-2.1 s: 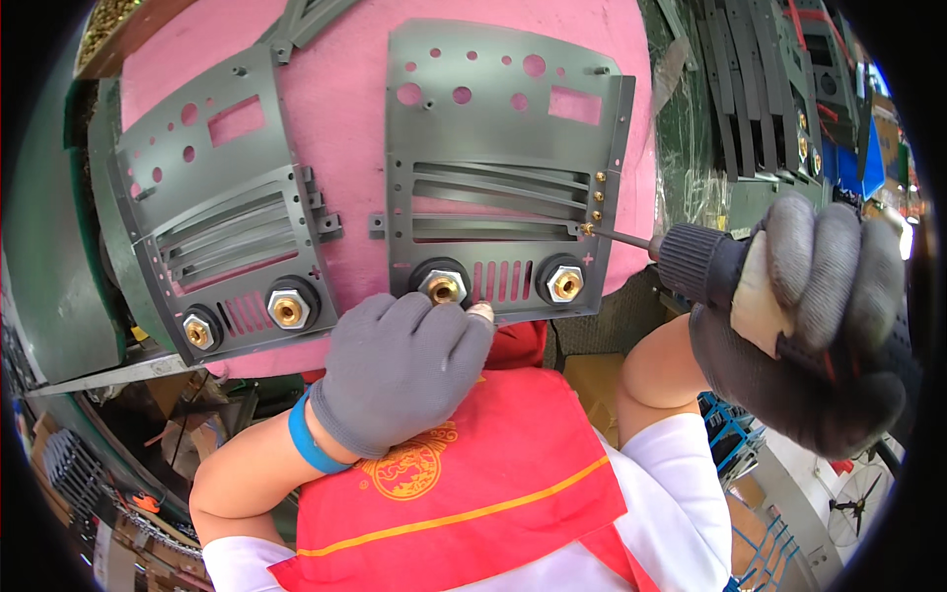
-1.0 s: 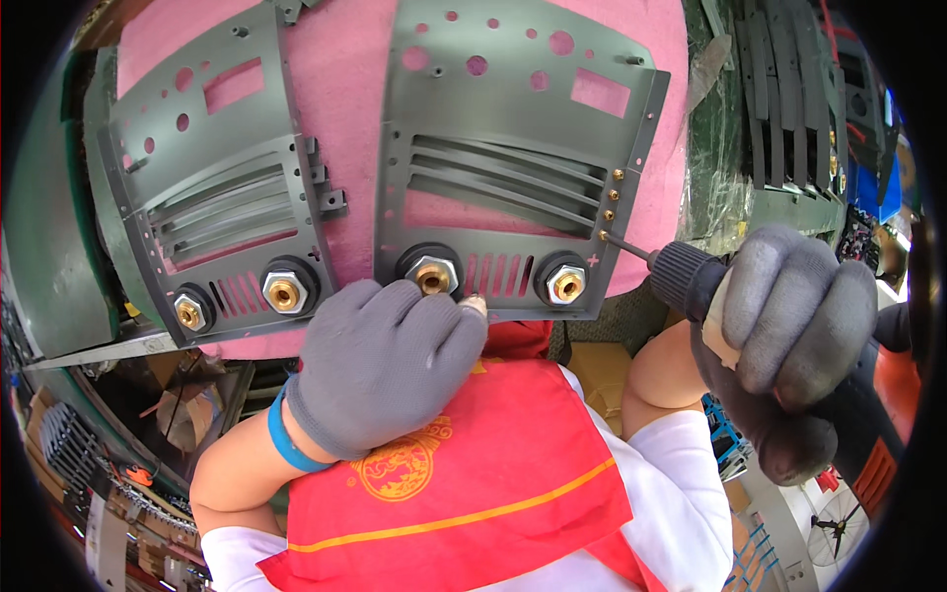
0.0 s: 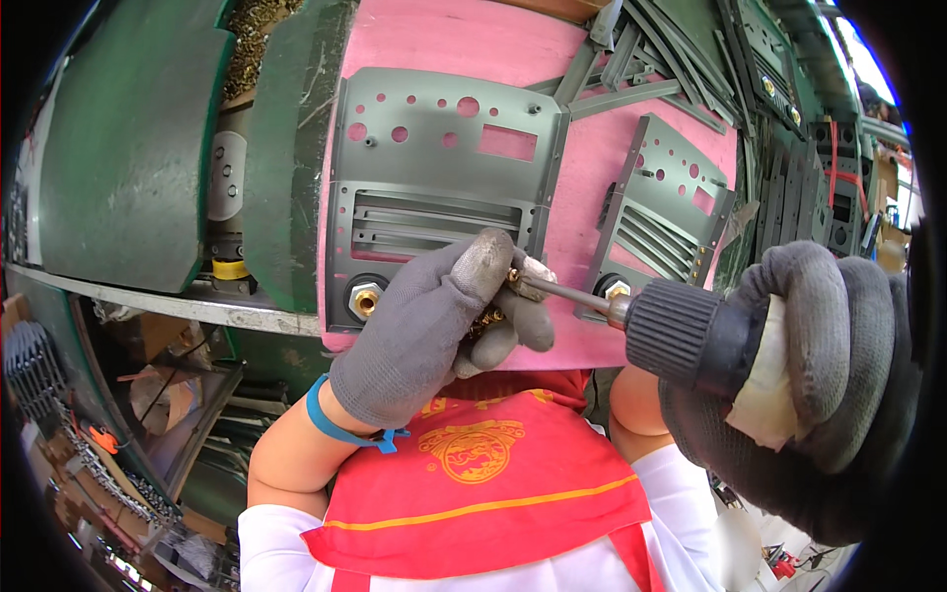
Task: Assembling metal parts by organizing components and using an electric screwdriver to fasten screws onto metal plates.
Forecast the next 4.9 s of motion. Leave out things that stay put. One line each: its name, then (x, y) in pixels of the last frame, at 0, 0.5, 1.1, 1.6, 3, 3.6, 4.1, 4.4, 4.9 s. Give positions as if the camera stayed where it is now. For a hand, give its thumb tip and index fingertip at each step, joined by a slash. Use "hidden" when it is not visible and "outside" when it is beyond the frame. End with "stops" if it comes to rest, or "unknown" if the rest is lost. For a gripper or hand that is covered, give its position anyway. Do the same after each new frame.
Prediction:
electric screwdriver: (747, 352) (712, 360) (704, 218) (688, 200) (651, 160) (723, 215) (736, 334) (738, 340) (741, 344)
gray metal vented panel: (441, 192) (441, 192) (435, 233) (446, 208) (437, 198) (433, 188) stops
brass screw: (513, 275) (512, 284) (535, 211) (543, 208) (524, 193) (523, 201) stops
left hand: (496, 228)/(540, 278) (480, 245)/(527, 265) (394, 383)/(403, 354) (403, 353)/(414, 320) (393, 344)/(406, 314) (431, 318)/(448, 283) (497, 212)/(527, 215) (499, 213)/(526, 253) (488, 200)/(532, 262)
right hand: (839, 508)/(859, 436) (832, 520)/(849, 451) (871, 304)/(858, 288) (848, 248)/(831, 240) (790, 96)/(756, 126) (884, 339)/(868, 279) (844, 467)/(846, 437) (835, 469)/(825, 455) (853, 476)/(859, 446)

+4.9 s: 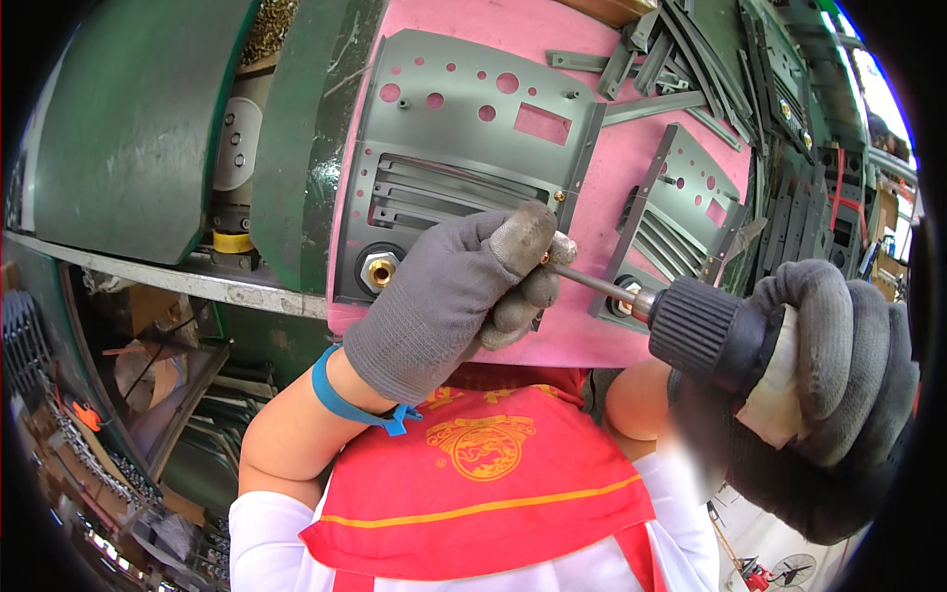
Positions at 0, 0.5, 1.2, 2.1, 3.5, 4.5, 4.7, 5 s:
electric screwdriver: (762, 352) (757, 361) (718, 254) (682, 235) (752, 329) (738, 309) (695, 277) (692, 267)
gray metal vented panel: (466, 172) (466, 172) (467, 181) (477, 189) (480, 175) (480, 175) (480, 175) (478, 189)
brass screw: (546, 262) (551, 248) (561, 217) (563, 224) hidden (564, 224) stops
left hand: (534, 189)/(562, 257) (527, 199)/(561, 270) (431, 343)/(432, 303) (427, 337)/(441, 312) (538, 182)/(567, 215) (492, 285)/(529, 299) (440, 357)/(446, 314) (433, 338)/(442, 311)
right hand: (859, 474)/(860, 451) (835, 515)/(850, 461) (867, 364)/(843, 338) (797, 297)/(764, 277) (847, 443)/(839, 428) (853, 416)/(838, 379) (839, 392)/(814, 343) (821, 336)/(791, 324)

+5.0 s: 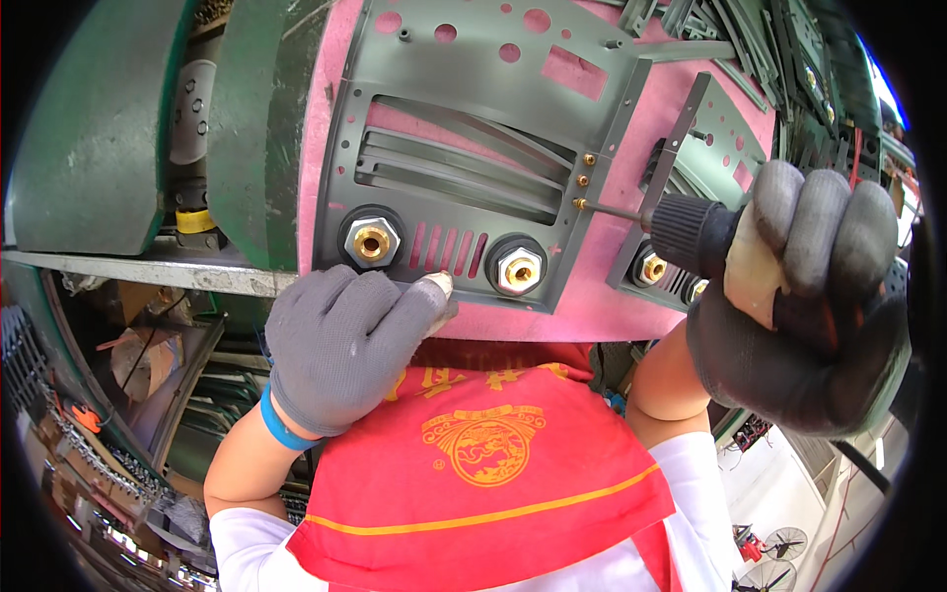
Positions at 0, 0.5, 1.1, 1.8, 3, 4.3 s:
electric screwdriver: (752, 252) (735, 264) (803, 341) (813, 331) (750, 298) (809, 339)
gray metal vented panel: (476, 136) (475, 150) (480, 129) (480, 129) (480, 148) (497, 151)
left hand: (426, 315)/(436, 285) (430, 324)/(437, 298) (548, 169)/(586, 188) (516, 113)/(579, 186) (428, 312)/(429, 286) (473, 223)/(516, 192)
right hand: (886, 366)/(852, 337) (859, 407)/(825, 349) unknown

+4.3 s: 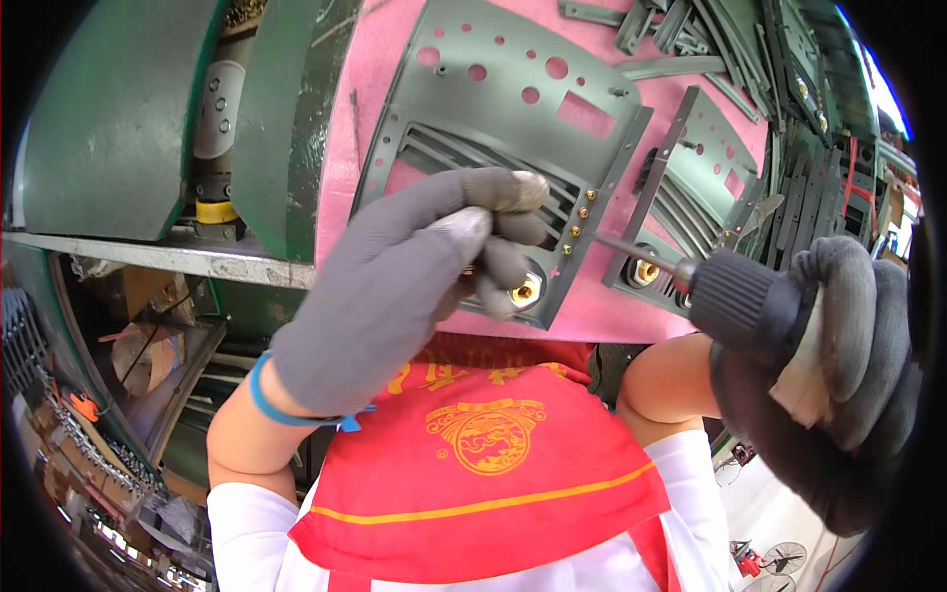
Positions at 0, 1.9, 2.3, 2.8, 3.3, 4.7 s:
electric screwdriver: (792, 323) (764, 269) (742, 237) (764, 300) (621, 346) (738, 322)
gray metal vented panel: (500, 155) (580, 157) (575, 183) (571, 234) (559, 235) (560, 229)
brass screw: hidden (548, 183) (518, 171) (553, 220) (448, 276) hidden
left hand: (478, 217)/(517, 193) (465, 218)/(456, 133) (470, 232)/(483, 155) (471, 306)/(462, 256) (461, 305)/(454, 255) (452, 200)/(498, 175)
right hand: (821, 506)/(830, 461) (872, 462)/(853, 407) (870, 462)/(850, 395) (817, 476)/(838, 421) (688, 547)/(722, 451) (737, 572)/(797, 480)

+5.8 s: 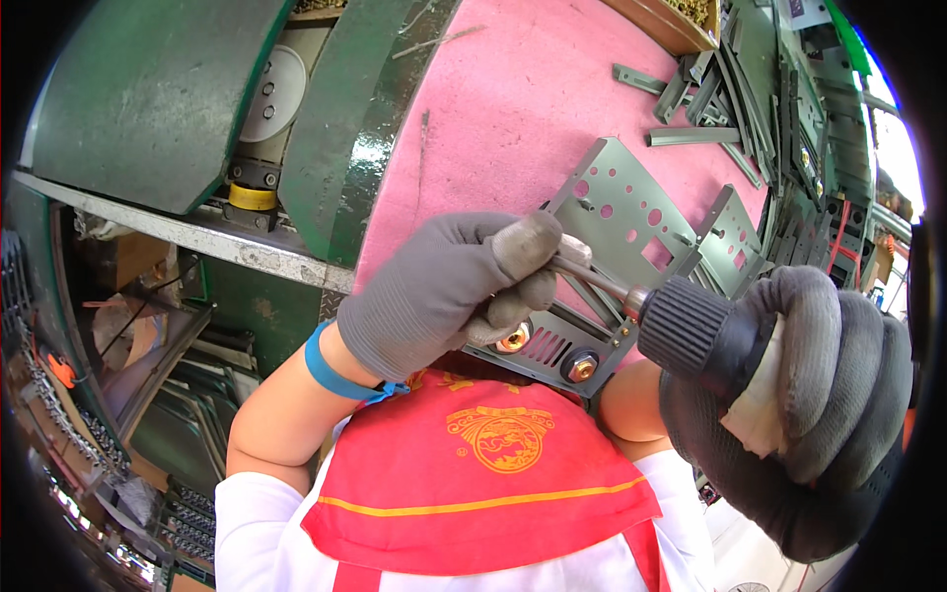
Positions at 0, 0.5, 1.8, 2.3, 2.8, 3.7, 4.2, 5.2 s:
electric screwdriver: (752, 352) (805, 333) (800, 307) (728, 246) (692, 212) (718, 226) (761, 278) (776, 328)
gray metal vented panel: (592, 266) (591, 272) (621, 244) (635, 244) (627, 247) (594, 242) (603, 234) (603, 234)
brass screw: hidden (658, 237) (632, 229) (590, 203) hidden hidden hidden hidden
brass screw: hidden hidden hidden hidden hidden (472, 191) (503, 201) (545, 219)
left hand: (543, 211)/(576, 256) (514, 299)/(536, 203) (543, 259)/(539, 216) (554, 248)/(561, 180) (559, 247)/(563, 183) (465, 161)/(510, 152) (488, 151)/(532, 186) (526, 161)/(570, 194)
right hand: (821, 525)/(824, 473) (872, 421)/(856, 405) (870, 415)/(865, 400) (830, 346)/(832, 310) (834, 248)/(787, 234) (783, 291)/(792, 239) (868, 443)/(866, 388) (844, 509)/(845, 455)

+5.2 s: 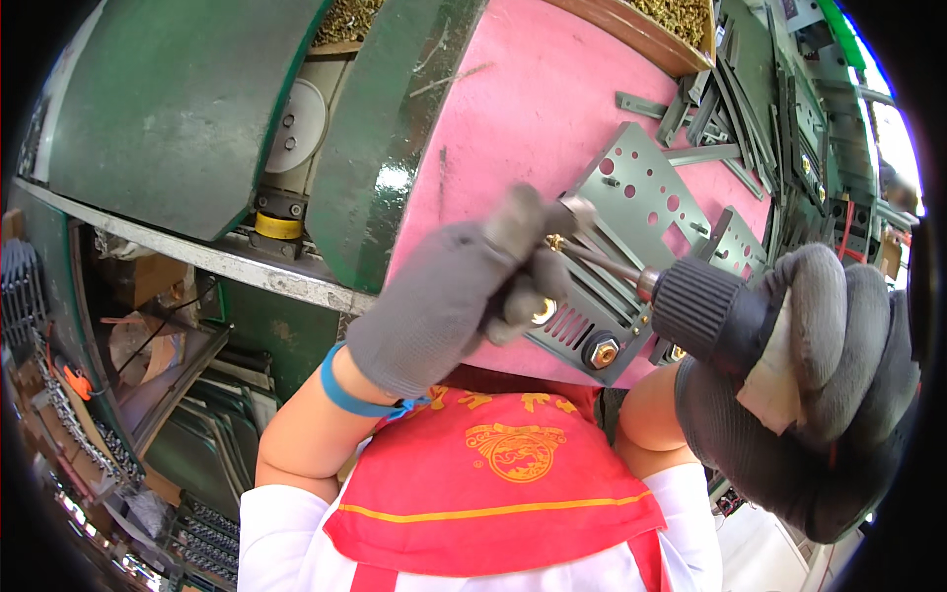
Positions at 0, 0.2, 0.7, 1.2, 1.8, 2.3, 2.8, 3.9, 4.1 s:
electric screwdriver: (767, 334) (759, 285) (715, 252) (662, 229) (768, 311) (756, 314) (725, 273) (806, 337) (832, 352)
gray metal vented panel: (610, 252) (605, 254) (610, 256) (603, 259) (605, 260) (605, 260) (603, 260) (587, 228) (553, 173)
brass screw: (555, 241) (578, 218) (579, 219) hidden hidden hidden (566, 218) hidden hidden
brass screw: hidden hidden hidden hidden (543, 226) (551, 235) (567, 232) hidden hidden
left hand: (533, 193)/(575, 219) (535, 272)/(530, 217) (529, 264)/(539, 199) (535, 260)/(543, 202) (530, 186)/(565, 229) (529, 176)/(581, 237) (530, 266)/(529, 214) (496, 232)/(493, 183) (468, 158)/(443, 115)
right hand: (841, 498)/(841, 449) (865, 405)/(851, 376) (848, 311)/(809, 309) (782, 205)/(729, 220) (866, 446)/(862, 399) (850, 456)/(854, 412) (856, 358)/(828, 336) (860, 427)/(857, 386) (875, 379)/(865, 363)

